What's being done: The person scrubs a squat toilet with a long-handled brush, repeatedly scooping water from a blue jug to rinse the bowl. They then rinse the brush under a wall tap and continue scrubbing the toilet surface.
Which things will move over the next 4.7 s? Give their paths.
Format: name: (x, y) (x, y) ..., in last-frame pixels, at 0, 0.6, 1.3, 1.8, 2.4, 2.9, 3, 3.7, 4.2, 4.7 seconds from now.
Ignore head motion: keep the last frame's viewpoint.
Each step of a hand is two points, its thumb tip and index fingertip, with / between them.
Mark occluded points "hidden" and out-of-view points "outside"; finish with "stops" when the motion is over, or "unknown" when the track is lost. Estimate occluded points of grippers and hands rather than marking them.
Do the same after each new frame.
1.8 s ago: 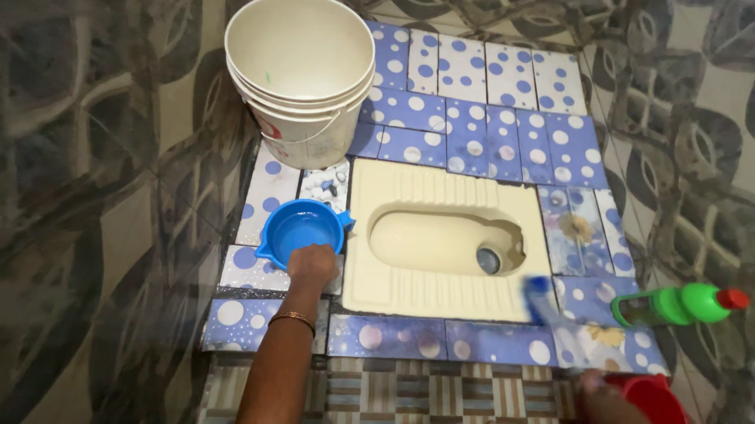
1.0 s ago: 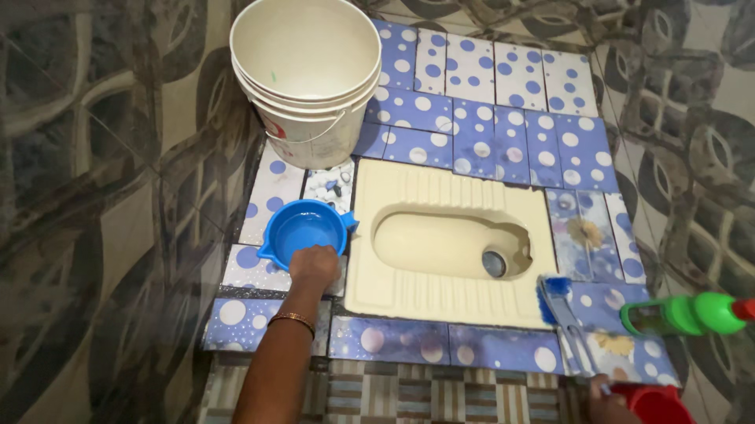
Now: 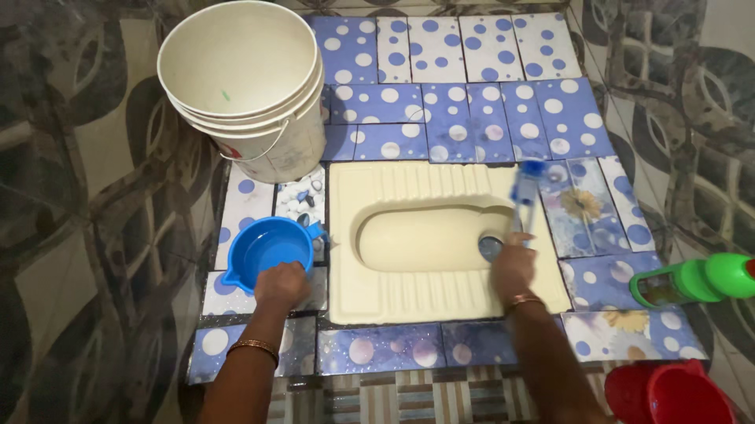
long-handled blue toilet brush: (520, 221) (498, 222) (480, 208) (481, 211) (486, 215) (404, 222) (425, 221) (433, 236) (406, 220) (501, 228)
left hand: (297, 279)/(297, 275) (297, 276)/(297, 272) (299, 273)/(298, 271) (286, 177)/(306, 176) (244, 248)/(249, 246) (365, 200)/(331, 180) (338, 227)/(299, 208) (306, 276)/(299, 272) stops
right hand: (483, 253)/(492, 229) (488, 259)/(495, 238) (484, 247)/(491, 220) (486, 253)/(494, 227) (494, 253)/(498, 236) (433, 255)/(430, 230) (452, 252)/(455, 232) (454, 265)/(450, 240) (424, 260)/(420, 234) (485, 265)/(506, 245)

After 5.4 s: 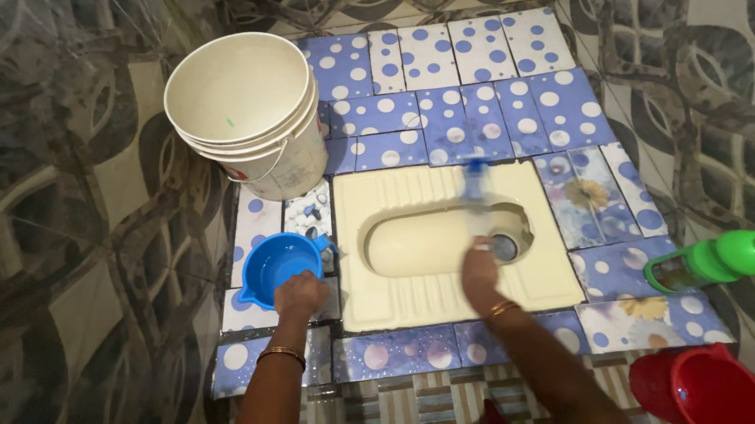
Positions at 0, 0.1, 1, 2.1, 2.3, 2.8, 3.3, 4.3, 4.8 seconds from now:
long-handled blue toilet brush: (478, 223) (427, 231) (469, 238) (429, 250) (388, 229) (401, 305) (395, 285) (413, 341) (375, 248)
left hand: (319, 283)/(310, 282) (318, 284)/(310, 282) (317, 284)/(310, 283) (320, 281)/(312, 279) (318, 282)/(312, 281) (322, 282)/(315, 279) (297, 255)/(299, 260) (330, 274)/(318, 272) (329, 281)/(316, 274)
right hand: (477, 258)/(494, 238) (448, 265)/(454, 242) (490, 265)/(488, 241) (441, 268)/(440, 246) (407, 256)/(405, 237) (423, 352)/(422, 315) (420, 315)/(414, 295) (454, 372)/(444, 348) (406, 271)/(401, 249)

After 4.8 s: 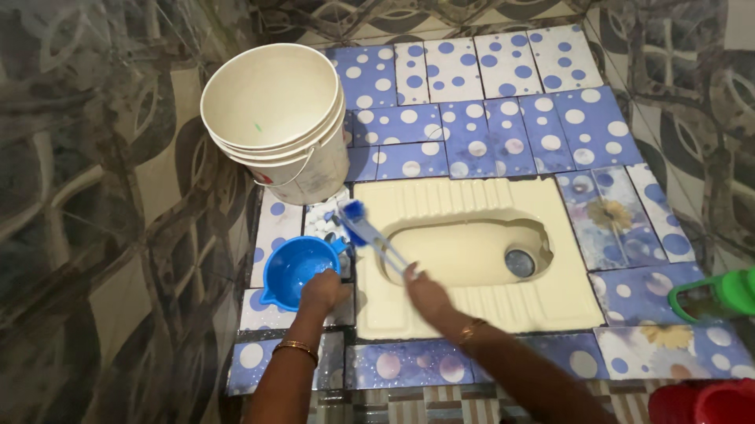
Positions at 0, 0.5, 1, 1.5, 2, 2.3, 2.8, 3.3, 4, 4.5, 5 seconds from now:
long-handled blue toilet brush: (393, 259) (492, 242) (562, 239) (433, 251) (521, 247) (401, 253) (493, 237) (436, 309) (438, 284) (429, 287) (401, 270)
right hand: (423, 283)/(419, 262) (500, 277)/(510, 261) (549, 271)/(556, 251) (463, 275)/(453, 253) (515, 279)/(528, 249) (431, 282)/(428, 256) (493, 272)/(506, 249) (439, 325)/(437, 315) (434, 293)/(427, 282) (415, 307)/(422, 295) (388, 274)/(395, 283)

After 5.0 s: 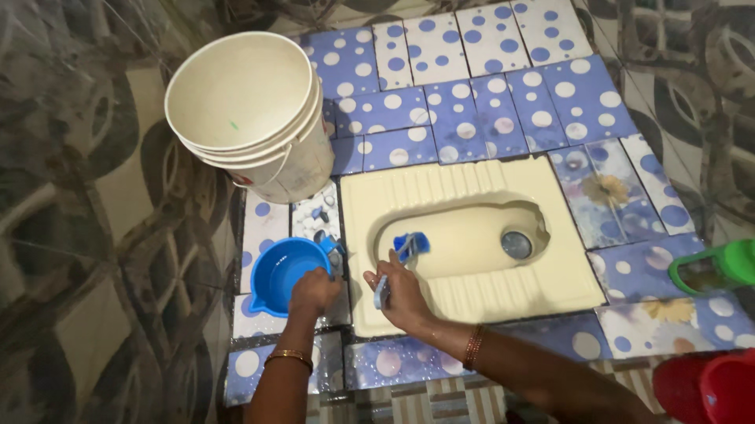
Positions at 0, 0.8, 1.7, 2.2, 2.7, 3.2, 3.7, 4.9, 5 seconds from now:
long-handled blue toilet brush: (394, 269) (484, 250) (409, 281) (413, 274) (432, 251) (476, 243) (479, 241) (474, 254) (474, 252)
right hand: (381, 273)/(389, 282) (457, 255)/(455, 248) (402, 290)/(402, 297) (405, 285)/(409, 266) (417, 272)/(412, 259) (444, 246)/(442, 234) (451, 238)/(455, 229) (440, 251)/(443, 247) (443, 254)/(444, 246)

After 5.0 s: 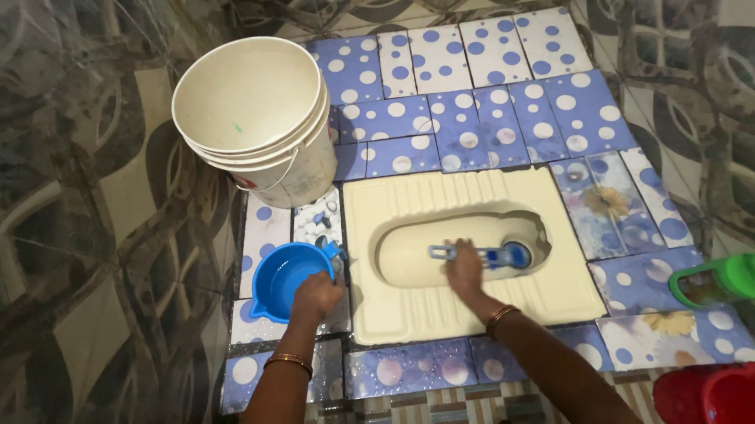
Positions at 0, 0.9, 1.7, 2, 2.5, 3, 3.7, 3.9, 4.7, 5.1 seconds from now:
long-handled blue toilet brush: (477, 254) (398, 271) (470, 254) (393, 269) (438, 264) (486, 249) (463, 253) (392, 281) (452, 261) (495, 242)
left hand: (341, 276)/(326, 283) (338, 279)/(327, 281) (340, 274)/(326, 281) (340, 277)/(327, 281) (343, 280)/(328, 279) (340, 276)/(328, 281) (342, 273)/(328, 279) (342, 273)/(327, 279) (342, 276)/(328, 281) (326, 307)/(325, 300)
right hand: (445, 256)/(446, 248) (389, 282)/(385, 270) (439, 255)/(442, 254) (387, 274)/(379, 266) (411, 276)/(415, 270) (449, 252)/(456, 248) (435, 264)/(432, 252) (376, 289)/(379, 288) (418, 265)/(425, 266) (479, 230)/(481, 237)

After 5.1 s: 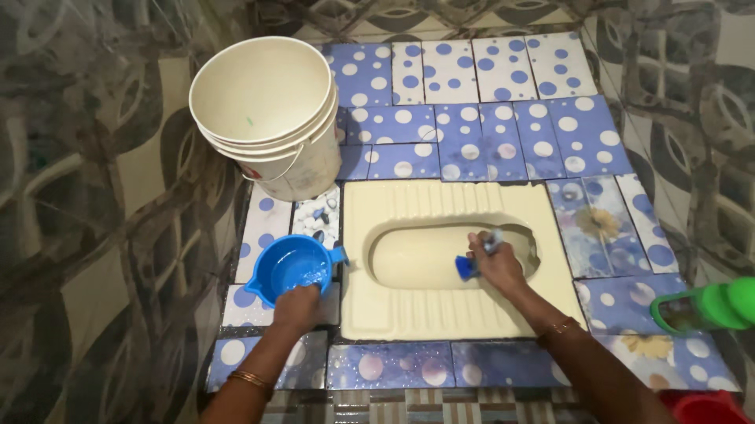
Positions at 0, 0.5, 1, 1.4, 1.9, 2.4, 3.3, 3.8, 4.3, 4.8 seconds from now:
blue plastic jug: (293, 270) (326, 245) (303, 247) (301, 252) (368, 234) (403, 141) (495, 198) (510, 385) (435, 358) (485, 391)
long-handled blue toilet brush: (481, 252) (515, 253) (426, 301) (365, 336) (383, 307) stops
left hand: (315, 301)/(315, 294) (341, 244)/(340, 242) (322, 261)/(320, 261) (314, 273)/(317, 265) (427, 263)/(431, 251) (422, 186)/(426, 181) (506, 240)/(512, 234) (571, 377)/(549, 362) (432, 405)/(434, 400) (517, 371)/(531, 341)
right hand: (469, 240)/(471, 248) (505, 236)/(493, 246) (410, 338)/(414, 329) (371, 352)/(362, 347) (430, 222)/(428, 224) (517, 151)/(506, 152) (594, 149)/(581, 149) (574, 263)/(564, 272) (514, 285)/(506, 282) (485, 260)/(474, 266)

